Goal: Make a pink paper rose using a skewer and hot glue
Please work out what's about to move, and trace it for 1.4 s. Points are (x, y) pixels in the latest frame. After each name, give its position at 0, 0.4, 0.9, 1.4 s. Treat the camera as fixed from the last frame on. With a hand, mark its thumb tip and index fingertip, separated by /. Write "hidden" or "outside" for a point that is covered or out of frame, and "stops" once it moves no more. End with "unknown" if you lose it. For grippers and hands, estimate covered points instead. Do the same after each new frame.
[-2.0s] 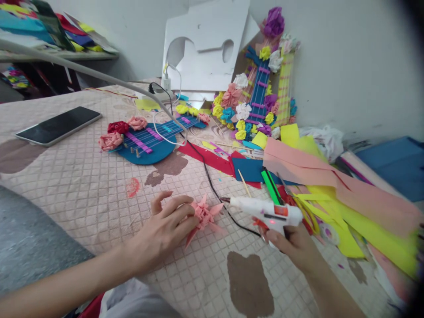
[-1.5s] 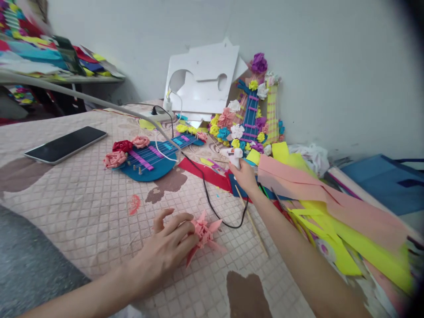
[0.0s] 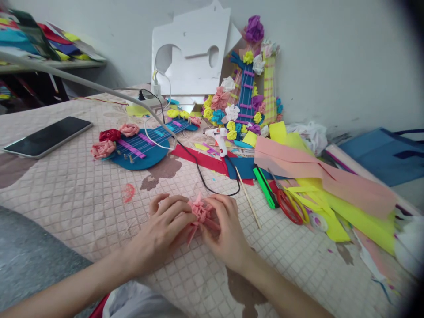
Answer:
left hand: (192, 223)/(200, 223) (193, 219)/(199, 208) (193, 219)/(198, 209) (192, 218)/(197, 205)

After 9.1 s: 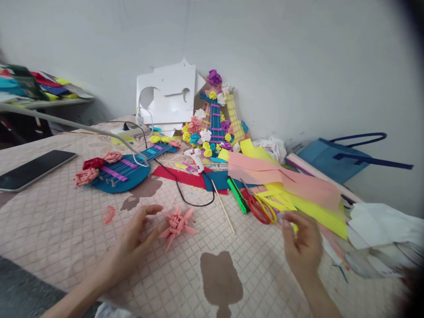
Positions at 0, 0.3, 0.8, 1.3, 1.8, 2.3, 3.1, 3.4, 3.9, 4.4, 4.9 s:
pink paper rose in progress: (178, 224) (178, 224) (179, 223) (179, 223) (183, 211) (183, 211) (183, 211) (183, 211) (183, 211) (188, 209) (188, 211)
wooden skewer: (223, 207) (223, 207) (223, 207) (223, 207) (223, 207) (223, 207) (223, 207) (223, 207) (223, 207) (223, 207) (224, 194)
left hand: (161, 225)/(162, 209) (164, 225)/(163, 207) (169, 226)/(167, 208) (164, 233)/(161, 235) (175, 192)/(174, 198) (173, 187)/(169, 195) (174, 182)/(169, 191) (175, 183)/(169, 192) (176, 195)/(174, 196) (178, 204)/(177, 209) (177, 209)/(180, 207)
right hand: (274, 219)/(274, 212) (211, 218)/(202, 211) (202, 227)/(193, 220) (197, 229)/(196, 231) (209, 219)/(207, 219) (206, 222)/(202, 216) (209, 213)/(204, 204) (210, 203)/(206, 197) (212, 204)/(211, 199) (204, 211)/(201, 214) (223, 200)/(224, 198)

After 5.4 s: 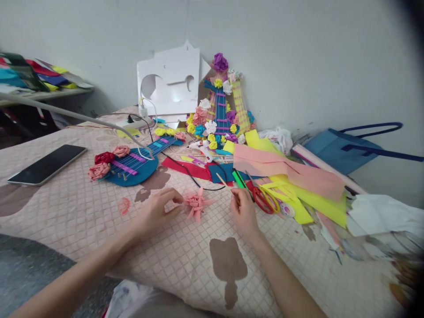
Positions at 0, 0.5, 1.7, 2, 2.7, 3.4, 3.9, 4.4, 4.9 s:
wooden skewer: (229, 189) (203, 216) (213, 201) (213, 207) (207, 209) (202, 221) (203, 221) (203, 223) (202, 227)
left hand: (181, 204)/(183, 204) (188, 215)/(191, 211) (188, 216)/(191, 211) (183, 208)/(186, 204) (182, 210)/(185, 207) (180, 203)/(184, 203) (185, 216)/(190, 212) (191, 219)/(194, 217) (196, 221)/(199, 221)
right hand: (234, 198)/(230, 194) (210, 219)/(207, 220) (216, 205)/(212, 202) (215, 210)/(214, 214) (215, 212)/(212, 215) (208, 220)/(206, 224) (209, 220)/(204, 220) (206, 222)/(203, 224) (207, 225)/(201, 225)

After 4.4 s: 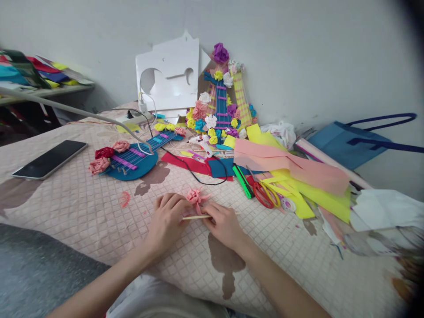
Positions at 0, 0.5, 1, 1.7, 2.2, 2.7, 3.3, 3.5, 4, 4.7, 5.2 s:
wooden skewer: (201, 216) (200, 221) (200, 222) (201, 220) (199, 221) (203, 211) (205, 209) (205, 210) (206, 211) (208, 213) (211, 212)
left hand: (189, 213)/(192, 211) (195, 215)/(197, 215) (197, 214)/(198, 216) (195, 214)/(198, 215) (196, 214)/(198, 215) (191, 215)/(195, 217) (190, 219)/(194, 210) (197, 217)/(202, 210) (201, 214)/(206, 210) (198, 216)/(202, 217) (200, 215)/(204, 217)
right hand: (205, 216)/(201, 217) (205, 218)/(200, 219) (206, 218)/(200, 219) (204, 216)/(200, 215) (203, 213)/(199, 215) (205, 214)/(205, 214) (211, 212)/(207, 211) (211, 211)/(206, 210) (210, 212)/(205, 211) (203, 218)/(204, 214) (205, 217)/(203, 217)

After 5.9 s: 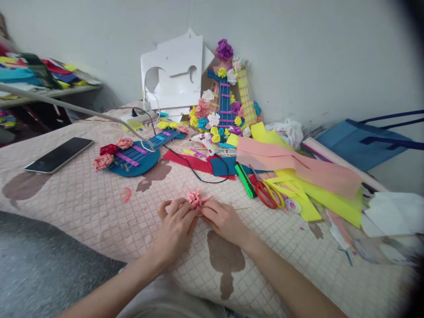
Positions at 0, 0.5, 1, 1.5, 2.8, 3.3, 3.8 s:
pink paper rose in progress: (195, 200) (195, 201) (197, 202) (198, 204) (195, 204) (187, 202) (186, 203)
wooden skewer: (220, 211) (218, 212) (218, 212) (223, 212) (247, 217) (239, 186) (235, 181)
left hand: (197, 214)/(203, 216) (196, 214)/(199, 215) (196, 213)/(199, 214) (196, 213)/(199, 213) (189, 212)/(192, 215) (180, 207)/(184, 210) (177, 208)/(183, 212)
right hand: (203, 217)/(200, 216) (202, 216)/(201, 215) (202, 217)/(201, 213) (203, 215)/(202, 214) (247, 217)/(243, 218) (238, 183)/(237, 181) (212, 154)/(215, 149)

